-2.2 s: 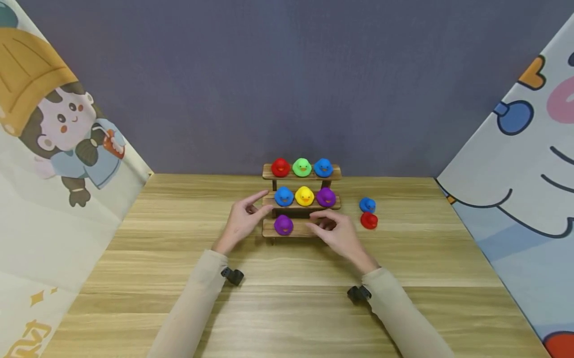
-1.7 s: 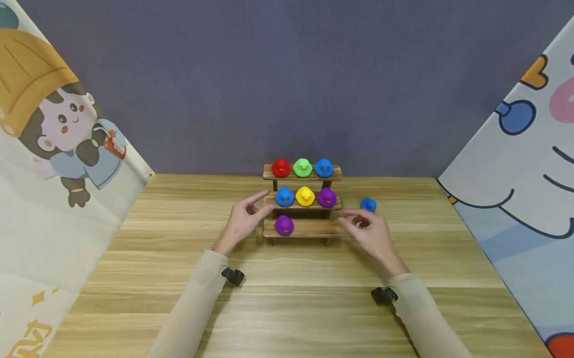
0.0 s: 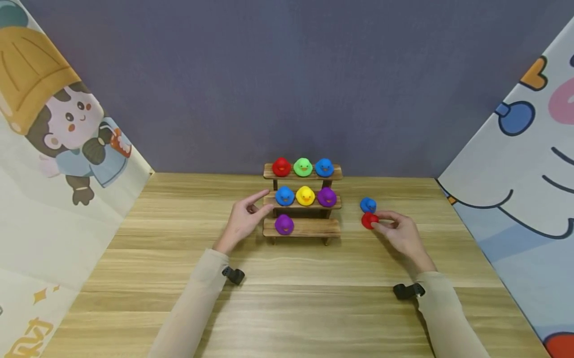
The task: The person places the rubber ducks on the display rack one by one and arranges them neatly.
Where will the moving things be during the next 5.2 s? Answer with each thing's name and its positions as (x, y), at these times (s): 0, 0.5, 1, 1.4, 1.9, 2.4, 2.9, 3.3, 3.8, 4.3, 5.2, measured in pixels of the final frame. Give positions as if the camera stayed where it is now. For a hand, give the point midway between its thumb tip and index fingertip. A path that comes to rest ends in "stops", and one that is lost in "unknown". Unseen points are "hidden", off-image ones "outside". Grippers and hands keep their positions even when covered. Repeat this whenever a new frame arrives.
red rubber duck: (370, 221) (369, 222) (363, 220) (352, 222) (335, 225) (316, 225) (308, 225) stops
right hand: (377, 220) (376, 220) (370, 218) (359, 221) (340, 225) (321, 225) (311, 225) (311, 226) (321, 223) (338, 220) (372, 210)

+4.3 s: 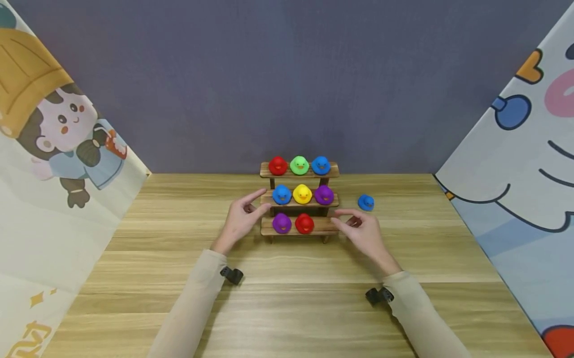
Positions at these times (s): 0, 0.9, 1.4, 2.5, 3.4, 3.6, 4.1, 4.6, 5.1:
blue rubber duck: (366, 203) (366, 203) (366, 202) (365, 204) (360, 208) (358, 208) (352, 215) (340, 222) (330, 226)
right hand: (336, 218) (369, 207) (376, 201) (373, 200) (368, 204) (366, 205) (359, 213) (347, 222) (336, 225)

